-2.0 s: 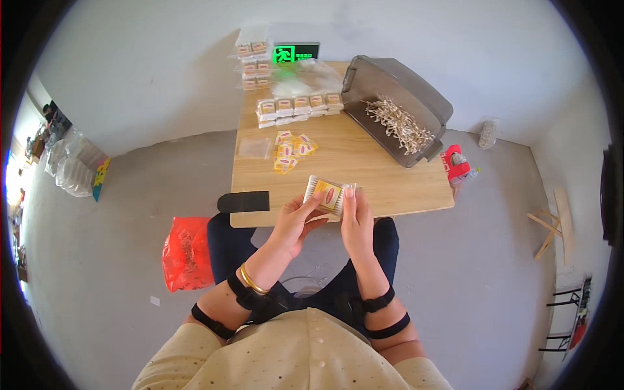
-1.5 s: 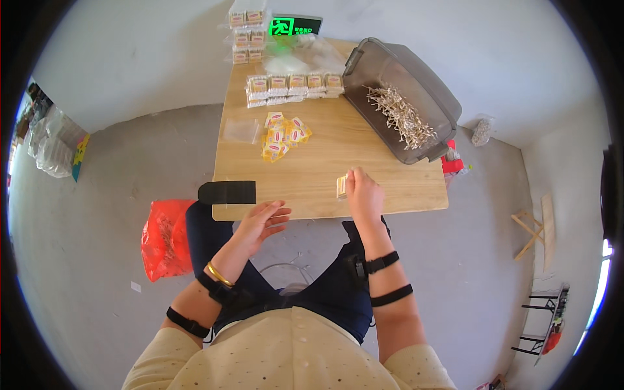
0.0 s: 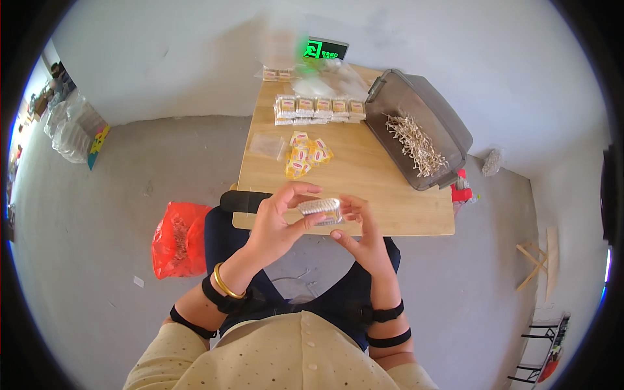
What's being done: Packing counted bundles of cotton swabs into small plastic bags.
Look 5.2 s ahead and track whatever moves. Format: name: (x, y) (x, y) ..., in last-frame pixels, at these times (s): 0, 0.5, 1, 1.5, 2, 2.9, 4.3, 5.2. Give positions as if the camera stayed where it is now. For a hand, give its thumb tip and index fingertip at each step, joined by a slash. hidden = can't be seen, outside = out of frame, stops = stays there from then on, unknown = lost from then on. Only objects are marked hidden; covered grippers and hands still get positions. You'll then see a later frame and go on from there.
filled cotton swab packet with yellow label: (321, 211) (346, 267) (345, 284) (352, 288) (350, 287) (328, 220) (287, 100) (287, 100)
left hand: (322, 217)/(317, 191) (323, 270)/(333, 247) (324, 280)/(329, 272) (332, 284)/(337, 273) (323, 280)/(335, 268) (313, 227)/(307, 201) (265, 120)/(243, 120) (248, 148)/(245, 152)
right hand: (329, 231)/(337, 208) (332, 257)/(332, 235) (330, 265)/(329, 246) (332, 268)/(333, 247) (332, 269)/(330, 250) (341, 221)/(349, 202) (334, 209)/(335, 206) (336, 208)/(337, 205)

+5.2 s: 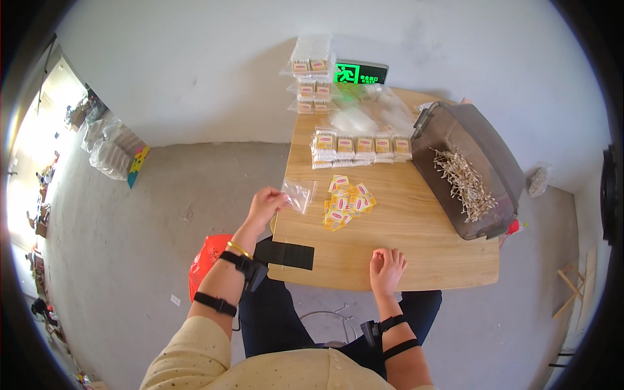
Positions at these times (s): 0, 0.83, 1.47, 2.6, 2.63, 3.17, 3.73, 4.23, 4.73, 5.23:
small empty clear zip bag: (296, 196) (312, 276) (289, 292) (244, 250) (246, 249) (249, 249) (250, 249) (267, 252) stops
left hand: (284, 193)/(282, 196) (320, 274)/(311, 269) (307, 296)/(296, 270) (251, 258)/(251, 237) (253, 257)/(252, 236) (257, 259)/(260, 236) (259, 260)/(261, 236) (272, 261)/(279, 235) (305, 274)/(305, 243) (356, 279)/(356, 247)
right hand: (376, 256)/(377, 254) (315, 273)/(325, 272) (313, 284)/(322, 287) (332, 275)/(329, 279) (332, 275)/(329, 279) (330, 277)/(329, 281) (335, 277)/(333, 282) (331, 278)/(330, 282) (350, 271)/(348, 274) (434, 232)/(433, 231)

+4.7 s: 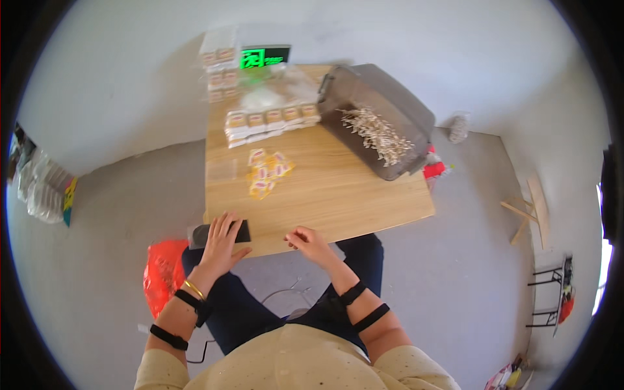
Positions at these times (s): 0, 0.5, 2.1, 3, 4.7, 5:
left hand: (250, 250)/(241, 219) (298, 243)/(289, 212) (184, 322)/(173, 307) (182, 341)/(172, 331) (191, 282)/(184, 270) (244, 229)/(244, 223)
right hand: (290, 234)/(289, 239) (361, 183)/(359, 183) unknown

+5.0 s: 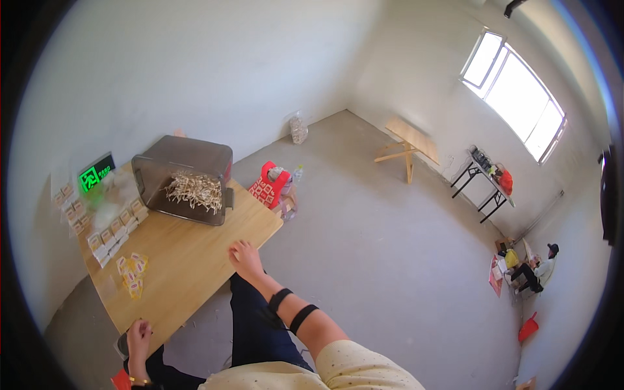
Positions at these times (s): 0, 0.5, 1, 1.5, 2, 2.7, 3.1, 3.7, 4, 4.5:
handful of wooden cotton swabs: hidden hidden hidden (219, 190) (190, 206) (169, 270) (173, 273) (167, 271) stops
left hand: (148, 329)/(145, 325) (174, 313)/(159, 295) (175, 316)/(164, 299) (175, 315)/(164, 300) (175, 313)/(164, 299) (182, 302)/(163, 281) (172, 261)/(153, 246) (169, 299)/(166, 295) (173, 302)/(172, 300) (182, 309)/(175, 299)
right hand: (230, 252)/(231, 250) (200, 231)/(199, 219) (221, 201)/(216, 187) (216, 188)/(214, 183) (193, 204)/(189, 200) (196, 264)/(189, 249) (192, 265)/(186, 255) (209, 264)/(207, 259) (190, 278)/(187, 273) (186, 292)/(184, 288)

